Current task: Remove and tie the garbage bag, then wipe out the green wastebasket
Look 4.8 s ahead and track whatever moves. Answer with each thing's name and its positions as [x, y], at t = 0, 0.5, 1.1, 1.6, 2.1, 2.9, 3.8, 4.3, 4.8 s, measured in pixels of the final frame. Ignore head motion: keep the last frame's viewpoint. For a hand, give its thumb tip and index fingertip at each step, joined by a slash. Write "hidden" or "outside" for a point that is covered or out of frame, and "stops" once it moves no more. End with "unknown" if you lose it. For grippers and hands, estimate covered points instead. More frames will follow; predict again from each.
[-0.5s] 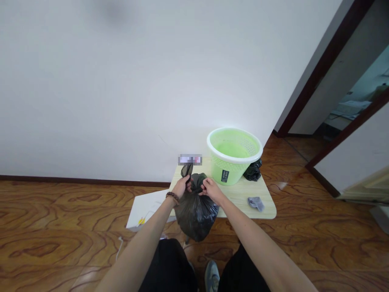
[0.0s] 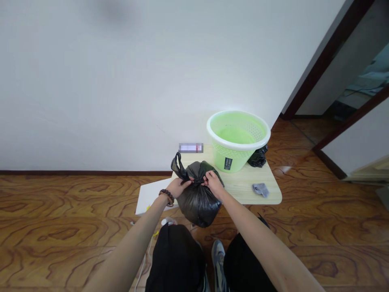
filled black garbage bag: [199, 196] [203, 193] [201, 185] stops
left hand: [192, 182]/[194, 181] [198, 176]/[194, 183] [196, 169]/[193, 176] [195, 170]/[193, 176] [189, 161]/[192, 165] [200, 165]/[195, 173] [203, 172]/[202, 174] [204, 173]/[203, 177] [203, 172]/[202, 178]

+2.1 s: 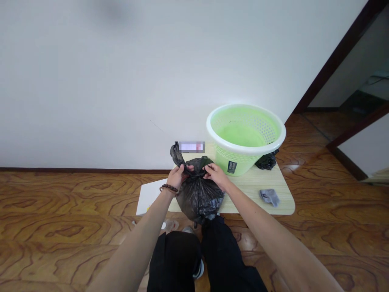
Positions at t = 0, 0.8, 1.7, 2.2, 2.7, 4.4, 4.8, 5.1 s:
left hand: [187, 165]/[191, 169] [199, 170]/[194, 179] [203, 176]/[202, 179] [205, 179]/[203, 183] [203, 178]/[202, 184] [202, 173]/[201, 173] [203, 177]/[202, 173] [204, 176]/[203, 173]
right hand: [204, 167]/[205, 169] [204, 173]/[201, 162] [200, 190]/[205, 182] [207, 197]/[208, 190] [205, 195]/[208, 189] [206, 182]/[202, 187] [205, 194]/[206, 197] [206, 186]/[211, 175]

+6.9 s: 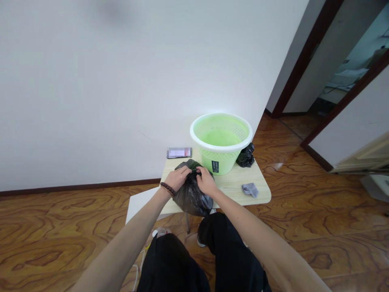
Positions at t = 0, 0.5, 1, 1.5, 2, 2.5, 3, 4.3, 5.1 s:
filled black garbage bag: [193, 189] [191, 191] [192, 196] [192, 196] [192, 196] [191, 197] [189, 197] [178, 186] [177, 185]
left hand: [187, 176]/[191, 174] [182, 176]/[186, 174] [187, 173]/[185, 172] [184, 174]/[182, 174] [183, 182]/[181, 185] [180, 185]/[177, 188] [179, 185]/[177, 189] [176, 195]/[162, 186] [185, 168]/[181, 169]
right hand: [198, 175]/[196, 168] [195, 172]/[189, 167] [191, 175]/[187, 172] [192, 174]/[192, 174] [194, 177]/[195, 179] [194, 182]/[193, 181] [193, 184]/[193, 183] [185, 188]/[192, 174] [224, 176]/[227, 166]

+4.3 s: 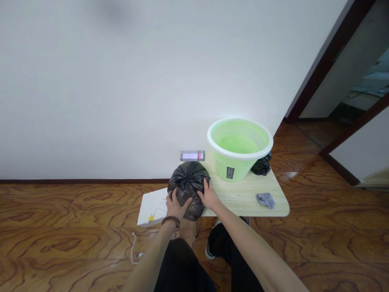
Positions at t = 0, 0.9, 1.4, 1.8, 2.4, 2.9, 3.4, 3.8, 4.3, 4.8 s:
filled black garbage bag: [189, 188] [189, 189] [181, 185] stops
green wastebasket with white rim: [238, 148] [238, 148] [238, 149] [237, 149] [239, 152] [262, 201] [262, 224] [263, 226] [267, 221] [262, 220]
small gray cloth: [266, 200] [266, 200] [263, 197] [260, 198] [291, 194] [333, 232] [311, 271] [310, 282] [307, 271] [306, 275]
left hand: [189, 198]/[176, 188] [202, 173]/[198, 173] [233, 148]/[219, 155] [231, 153]/[228, 157] [242, 185]/[236, 175] outside/[260, 254] outside/[245, 281] outside outside outside
right hand: [199, 192]/[206, 178] [242, 184]/[244, 173] [269, 200]/[269, 191] [261, 206]/[261, 198] [307, 206]/[310, 202] outside/[379, 260] outside outside outside outside

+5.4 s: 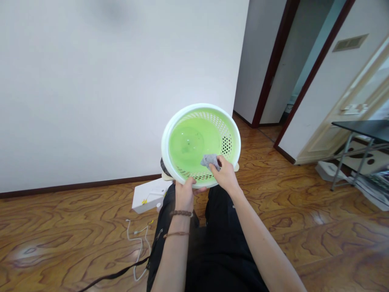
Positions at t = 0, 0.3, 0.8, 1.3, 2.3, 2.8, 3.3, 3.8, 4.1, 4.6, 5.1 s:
green wastebasket with white rim: [201, 146] [195, 153] [186, 153] [194, 145] [207, 164] stops
small gray cloth: [210, 161] [215, 172] [206, 177] [203, 168] hidden hidden [213, 179] [218, 180] [210, 183] [215, 178] [218, 179]
left hand: [197, 180]/[190, 170] [192, 194]/[182, 181] [184, 189]/[176, 179] [193, 174]/[186, 166] [201, 184]/[195, 180] unknown
right hand: [212, 164]/[212, 162] [221, 177]/[212, 172] [210, 185]/[202, 182] [206, 168]/[203, 170] unknown

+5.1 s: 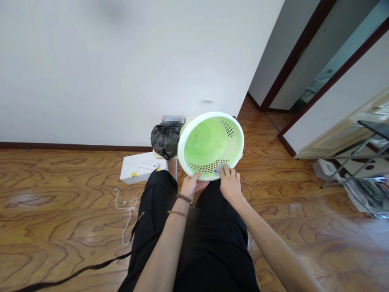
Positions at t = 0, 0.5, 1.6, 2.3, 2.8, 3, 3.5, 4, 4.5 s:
small gray cloth: [219, 170] [207, 175] [209, 172] [209, 172] [214, 170] [215, 174] [217, 173] [219, 167] [221, 163]
left hand: [203, 173]/[201, 171] [201, 173]/[200, 170] [205, 118]/[209, 110] [191, 125]/[197, 117] unknown
right hand: [223, 178]/[220, 168] [212, 182]/[206, 172] [214, 174]/[209, 168] [211, 173]/[207, 165] [217, 172]/[211, 166] [217, 175]/[212, 168] [219, 177]/[214, 169] [222, 170]/[219, 168] [223, 162]/[220, 163]

